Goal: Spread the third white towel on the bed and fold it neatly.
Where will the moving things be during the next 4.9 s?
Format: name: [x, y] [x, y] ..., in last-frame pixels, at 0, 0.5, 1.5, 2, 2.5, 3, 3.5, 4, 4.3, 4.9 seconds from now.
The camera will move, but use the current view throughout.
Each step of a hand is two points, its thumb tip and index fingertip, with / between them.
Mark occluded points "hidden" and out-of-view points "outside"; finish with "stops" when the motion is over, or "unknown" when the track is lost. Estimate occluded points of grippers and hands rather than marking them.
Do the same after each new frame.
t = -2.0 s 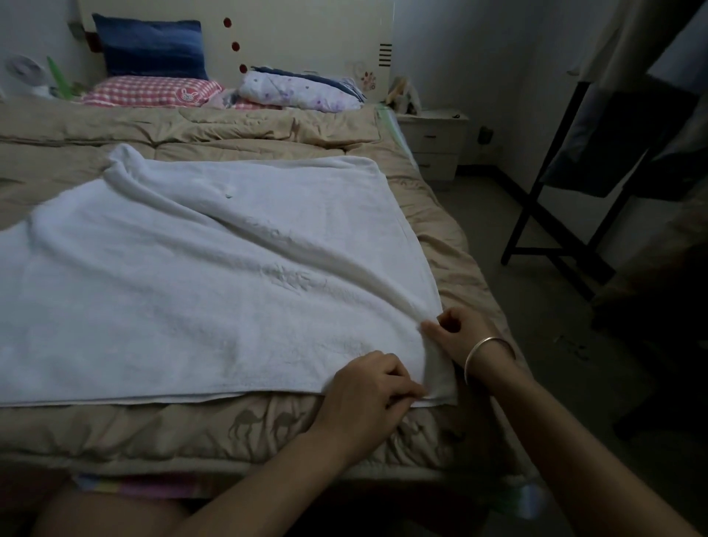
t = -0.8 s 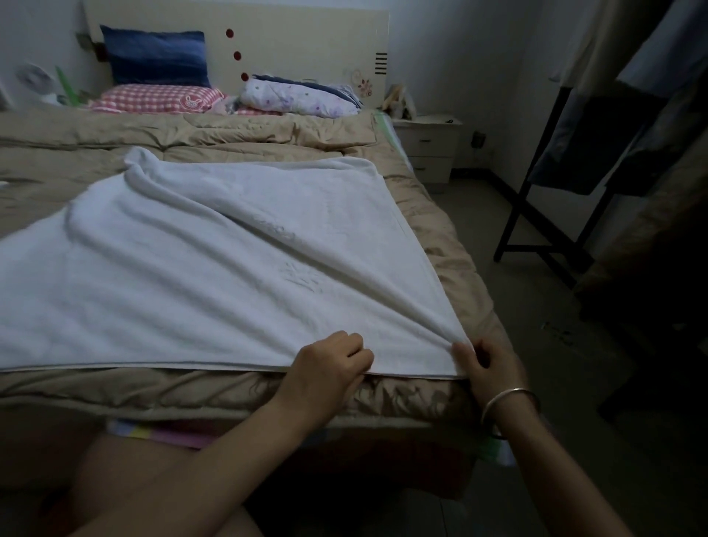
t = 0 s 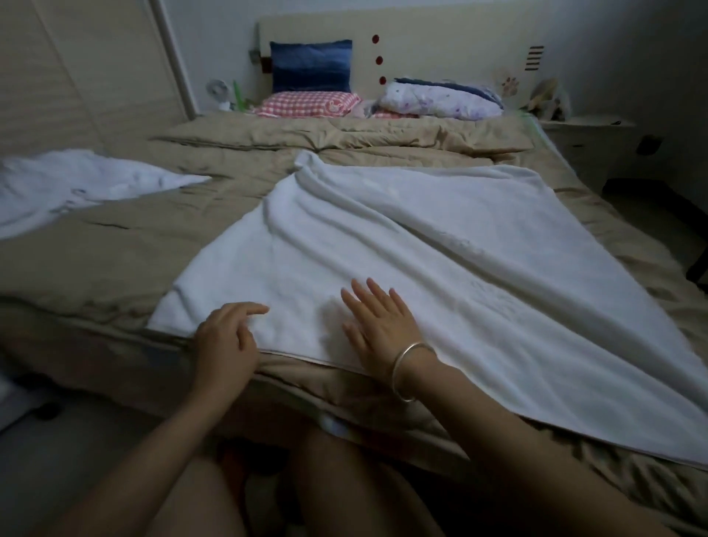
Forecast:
white embroidered towel: [420, 266] [380, 258] [384, 262] [402, 261] [402, 262] [385, 250] [400, 255] [411, 258] [423, 261] [480, 269]
left hand: [237, 329]/[263, 310] [163, 317]/[166, 299] [152, 356]/[152, 315] [396, 330]/[386, 294] [405, 289]/[416, 277] [389, 239]/[402, 235] [420, 234]/[433, 226] [592, 272]/[592, 268] [702, 329]/[676, 326] outside
right hand: [346, 318]/[344, 285] [317, 332]/[327, 305] [310, 339]/[322, 302] [462, 367]/[448, 316] [514, 266]/[509, 271] [449, 233]/[469, 253] [516, 199]/[516, 212] [565, 208]/[574, 224] [578, 232]/[583, 249] [596, 267]/[595, 270]

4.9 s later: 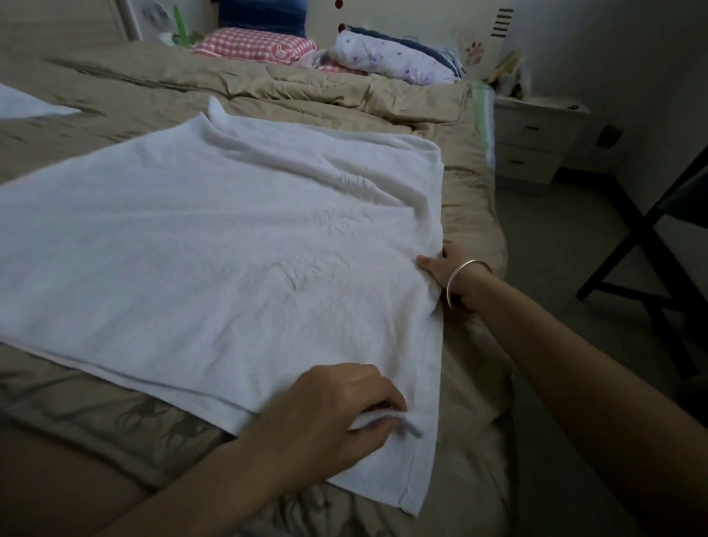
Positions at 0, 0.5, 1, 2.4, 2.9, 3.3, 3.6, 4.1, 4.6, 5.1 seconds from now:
white embroidered towel: [243, 244] [238, 249] [246, 248] [284, 198] [323, 181] [344, 187] [342, 191] [349, 191] [348, 196] [352, 202]
left hand: [407, 418]/[409, 407] [415, 482]/[421, 473] [352, 348]/[333, 291] [292, 148]/[302, 145] [327, 142]/[327, 127] [345, 141]/[341, 149] [354, 150]/[360, 153] [359, 146]/[348, 153] [352, 144]/[347, 143] [359, 134]/[362, 135]
right hand: [416, 256]/[425, 259] [417, 273]/[438, 264] [348, 307]/[342, 273] [340, 167]/[353, 185] [434, 155]/[433, 160] [422, 134]/[430, 145] [426, 150]/[432, 154] [439, 139]/[441, 149] [436, 137]/[442, 145] [441, 139]/[440, 152]

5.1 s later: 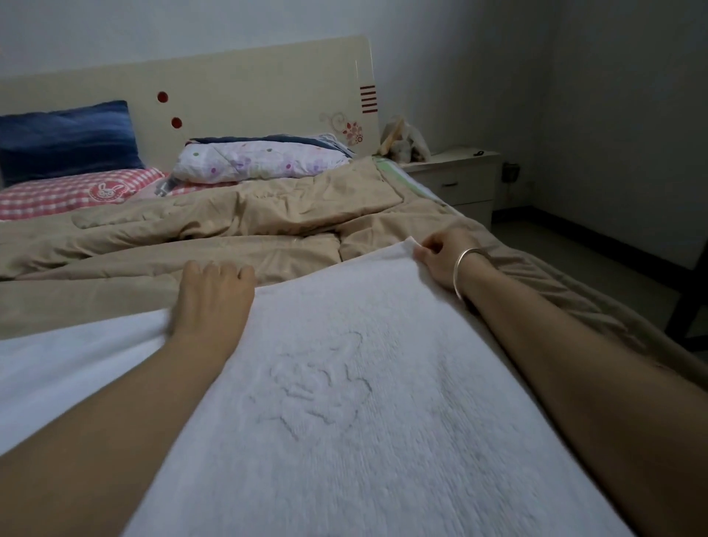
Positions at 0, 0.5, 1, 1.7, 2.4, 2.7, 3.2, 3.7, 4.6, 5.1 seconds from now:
white embroidered towel: [277, 443] [191, 465] outside hidden hidden outside outside outside outside outside
left hand: [239, 286]/[247, 284] [378, 361]/[350, 313] [355, 379]/[343, 332] unknown
right hand: [408, 238]/[416, 260] [421, 253]/[426, 241] [377, 466]/[382, 373] outside outside outside outside outside outside/[40, 292] outside/[32, 297]

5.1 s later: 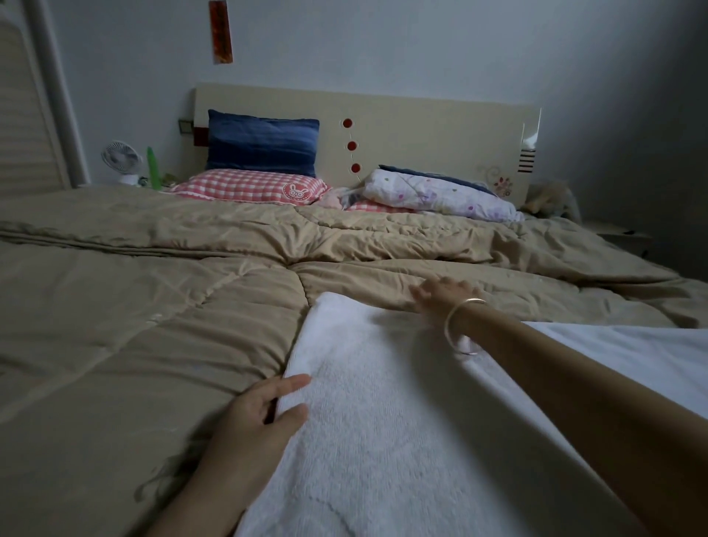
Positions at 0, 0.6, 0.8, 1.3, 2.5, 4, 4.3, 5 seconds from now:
white embroidered towel: [487, 454] [503, 458] [500, 457] [490, 456] [522, 465] hidden hidden hidden
right hand: [412, 288]/[421, 288] [493, 332]/[484, 341] [485, 316]/[486, 321] [466, 309]/[465, 303] [485, 328]/[488, 316] unknown

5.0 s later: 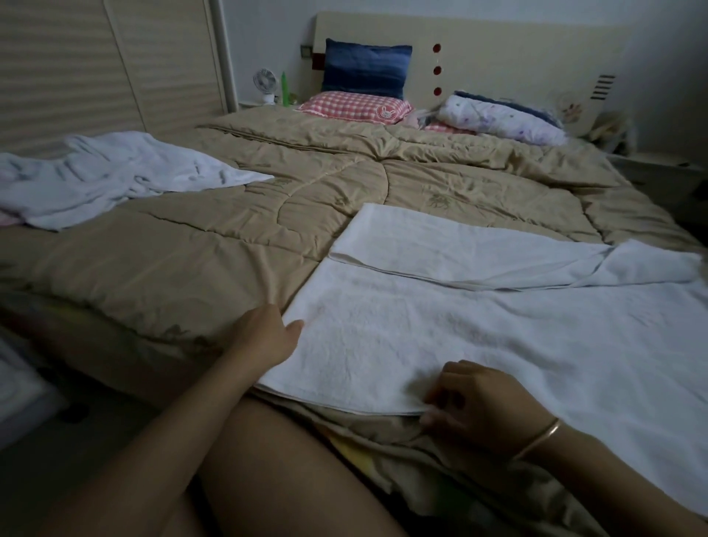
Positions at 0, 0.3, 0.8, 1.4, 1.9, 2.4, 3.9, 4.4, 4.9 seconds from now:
white embroidered towel: [509, 327] [526, 331] [492, 326] [478, 320] [514, 315] [527, 316] [543, 334] [552, 339] [581, 341]
left hand: [301, 315]/[273, 321] [284, 312]/[259, 310] [410, 281]/[408, 265] [542, 304]/[550, 284] [562, 306]/[563, 292] [580, 309]/[575, 301] [534, 337]/[566, 331] [535, 339]/[568, 333] [668, 352]/[604, 322]
right hand: [423, 420]/[431, 404] [420, 410]/[423, 415] [513, 292]/[494, 289] [630, 279]/[597, 258] [642, 279]/[653, 278] [617, 292]/[610, 285] outside outside [697, 325]/[672, 301]

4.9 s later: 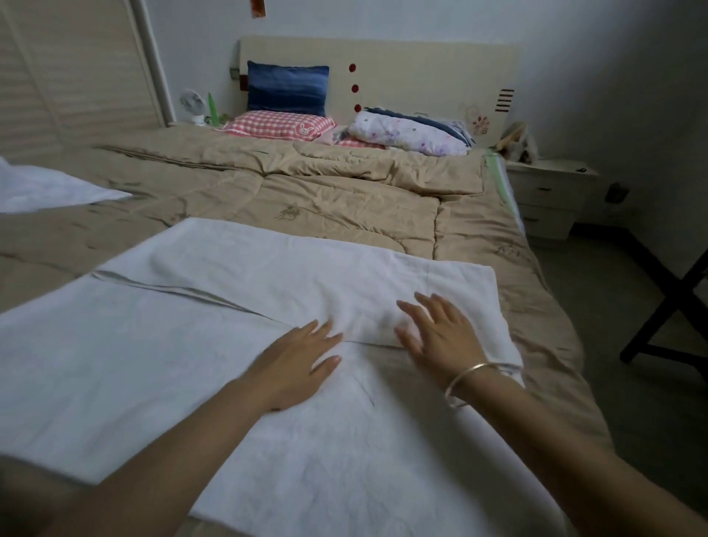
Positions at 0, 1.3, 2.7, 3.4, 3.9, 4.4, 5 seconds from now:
white embroidered towel: [288, 349] [206, 306] [300, 286] [249, 266] [172, 297] [177, 306] [213, 316]
left hand: [341, 356]/[344, 327] [9, 255]/[27, 266] [164, 242]/[133, 245] [96, 204]/[88, 194] [8, 277]/[19, 254] [272, 279]/[275, 265] [319, 287]/[316, 265]
right hand: [398, 326]/[402, 303] [41, 372]/[68, 334] [325, 255]/[328, 246] [127, 271]/[144, 281] outside/[40, 318] [306, 289]/[336, 279] [381, 281]/[394, 286]

